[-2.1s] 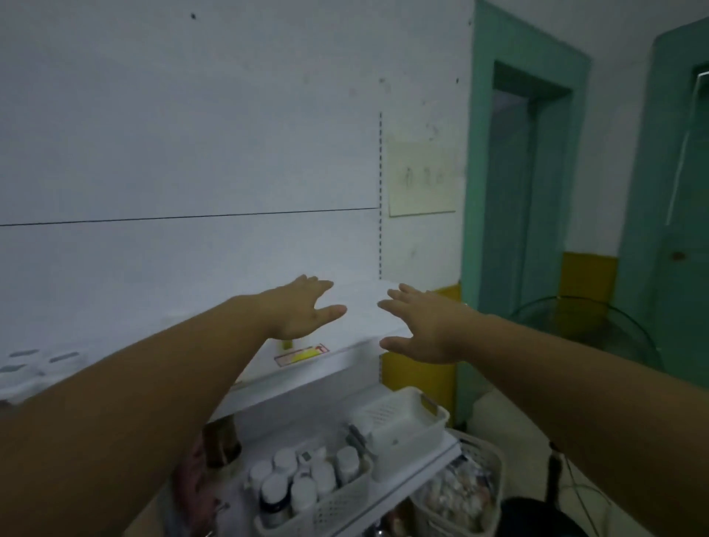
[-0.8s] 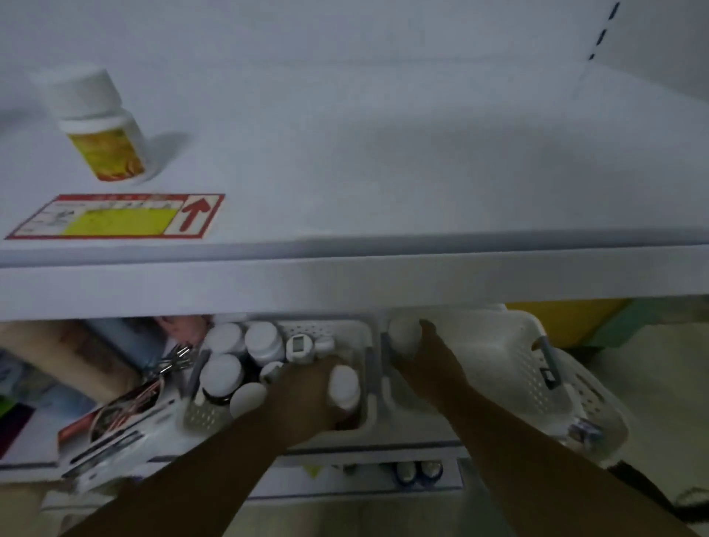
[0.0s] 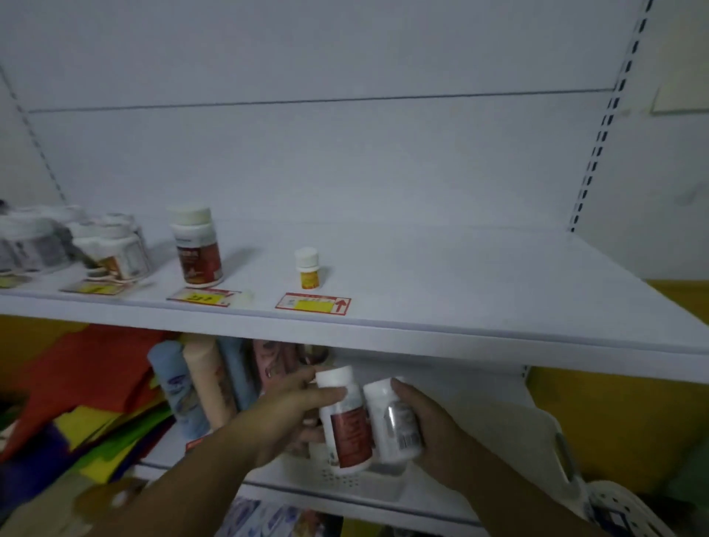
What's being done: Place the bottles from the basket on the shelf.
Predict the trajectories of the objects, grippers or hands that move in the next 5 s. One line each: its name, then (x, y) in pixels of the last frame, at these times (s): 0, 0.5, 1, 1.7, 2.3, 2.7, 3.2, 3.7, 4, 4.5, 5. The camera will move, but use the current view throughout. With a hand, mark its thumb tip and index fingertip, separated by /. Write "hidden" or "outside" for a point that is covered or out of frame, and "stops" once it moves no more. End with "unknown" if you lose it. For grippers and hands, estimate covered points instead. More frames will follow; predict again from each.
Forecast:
white bottle with red label: (345, 421) (147, 374) (98, 289) (184, 214) (220, 196) (232, 202) (248, 247) (252, 264) stops
white bottle with white label: (393, 421) (189, 370) (116, 292) (222, 180) (253, 175) (269, 181) (272, 189) (218, 133) (87, 120) outside outside
left hand: (345, 395)/(348, 375) (105, 331)/(120, 313) (53, 200)/(67, 213) (157, 145)/(189, 144) (188, 147)/(207, 135) (214, 151)/(222, 154) (240, 222)/(255, 207) (191, 146)/(222, 127) (95, 140)/(114, 112) outside outside/(5, 138)
right hand: (387, 389)/(371, 400) (182, 323)/(187, 322) (101, 239)/(129, 249) (218, 133)/(206, 156) (260, 140)/(237, 158) (267, 144)/(262, 163) (263, 148)/(273, 167) (218, 82)/(219, 103) (45, 67)/(101, 99) outside outside

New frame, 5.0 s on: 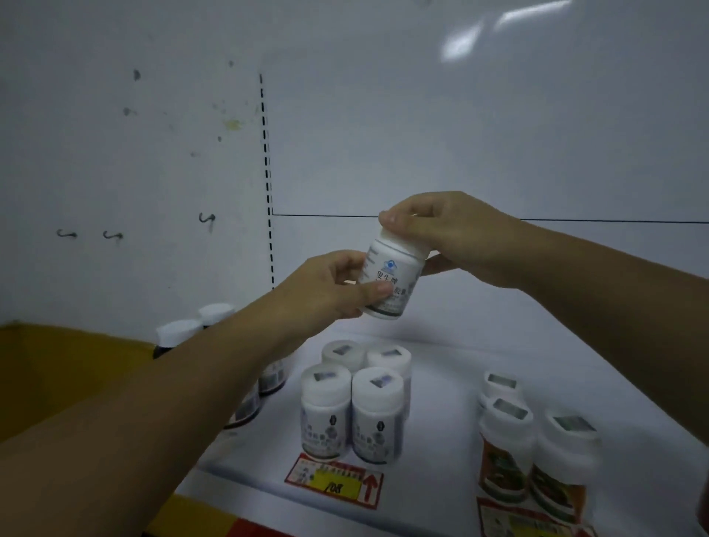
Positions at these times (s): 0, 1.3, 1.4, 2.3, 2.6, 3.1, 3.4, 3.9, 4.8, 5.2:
white bottle with white label: (392, 273) (352, 340) stops
left hand: (389, 286)/(387, 268) (335, 330)/(356, 333) (333, 329)/(353, 331) unknown
right hand: (380, 214)/(376, 229) (350, 313)/(370, 306) (374, 317)/(395, 292) unknown

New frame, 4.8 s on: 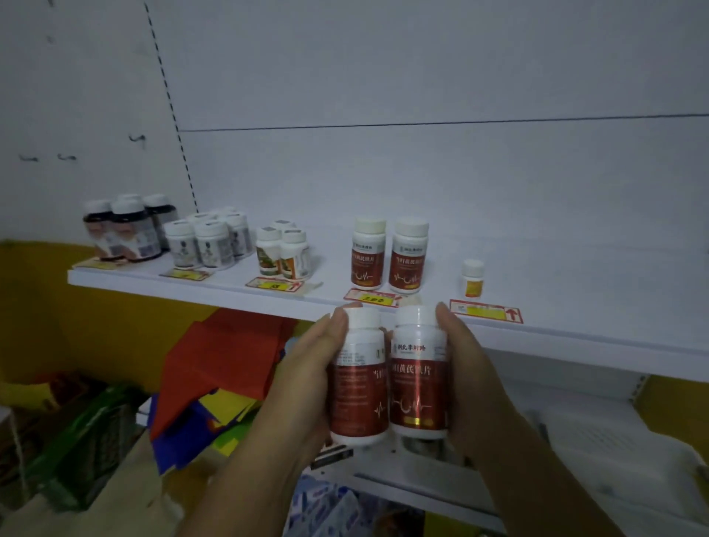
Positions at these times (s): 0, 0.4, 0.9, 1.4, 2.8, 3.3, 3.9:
white bottle with red label: (359, 376) (299, 300) (288, 182) (373, 200) (396, 227) hidden hidden
white bottle with red label: (420, 372) (351, 304) (370, 190) (419, 197) hidden hidden hidden
left hand: (350, 316)/(379, 314) (303, 243)/(332, 239) (272, 144)/(295, 125) (374, 186)/(380, 176) (393, 203)/(401, 176) (446, 236)/(446, 200) (441, 410)/(439, 380)
right hand: (425, 317)/(383, 325) (351, 250)/(341, 254) (382, 125)/(373, 170) (413, 168)/(414, 180) (427, 214)/(444, 180) (471, 270)/(476, 221) (522, 445)/(516, 419)

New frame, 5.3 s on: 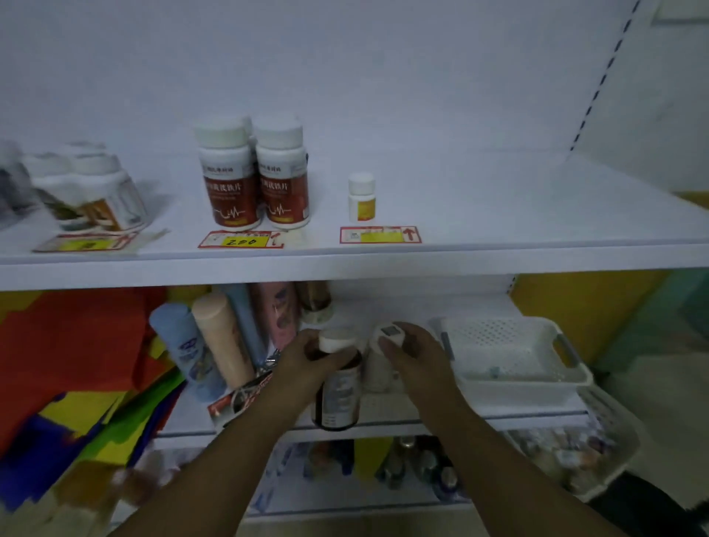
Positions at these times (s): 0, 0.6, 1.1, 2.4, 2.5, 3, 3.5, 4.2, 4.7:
dark bottle with pink label: (338, 382) outside outside outside outside outside outside outside outside
white bottle with orange label: (385, 357) (258, 407) outside (135, 146) (140, 154) (146, 163) stops
left hand: (352, 350)/(342, 338) (88, 345)/(197, 314) outside outside outside outside outside outside outside
right hand: (379, 338)/(382, 327) (154, 353)/(198, 293) outside (100, 124)/(135, 129) (114, 145)/(145, 148) outside outside outside outside

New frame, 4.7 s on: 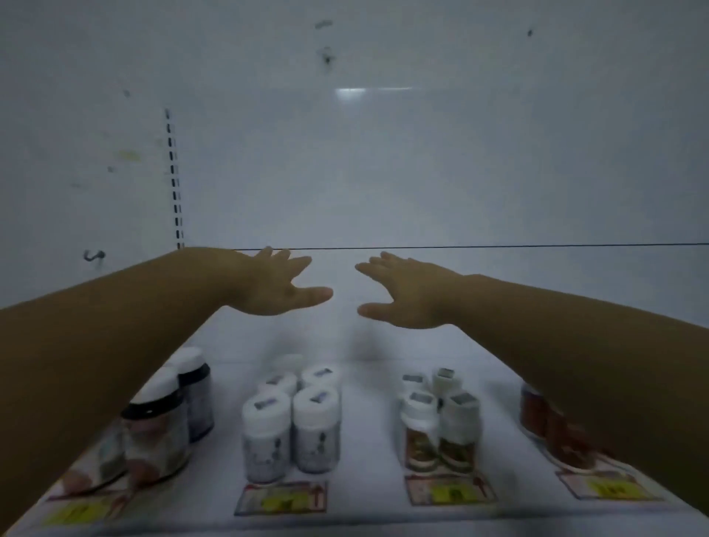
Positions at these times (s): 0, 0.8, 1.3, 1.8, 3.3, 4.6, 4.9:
white bottle with red label: hidden outside outside outside outside (518, 342) (524, 342)
white bottle with red label: hidden outside outside outside outside (509, 350) (508, 363)
left hand: (329, 290)/(309, 254) outside outside outside outside (524, 352)/(515, 346) (538, 308)/(500, 309)
right hand: (358, 305)/(356, 260) outside unknown

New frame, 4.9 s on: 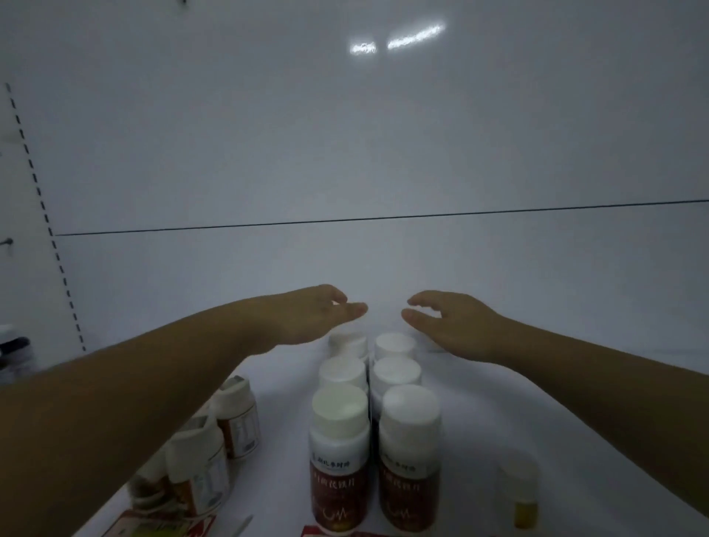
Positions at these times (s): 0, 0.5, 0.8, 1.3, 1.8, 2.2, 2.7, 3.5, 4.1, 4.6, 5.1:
small bottle with yellow label: outside outside outside outside outside outside outside (584, 516) (516, 413) (536, 446) hidden
small bottle with yellow label: outside outside outside outside outside outside outside (611, 529) (566, 492) (569, 496) hidden
left hand: (367, 302)/(350, 300) (413, 369)/(402, 289) outside outside outside outside outside (587, 475)/(613, 478) (513, 395)/(524, 382) (524, 431)/(533, 430) (659, 446)/(595, 371)
right hand: (400, 307)/(403, 299) (485, 414)/(486, 319) unknown

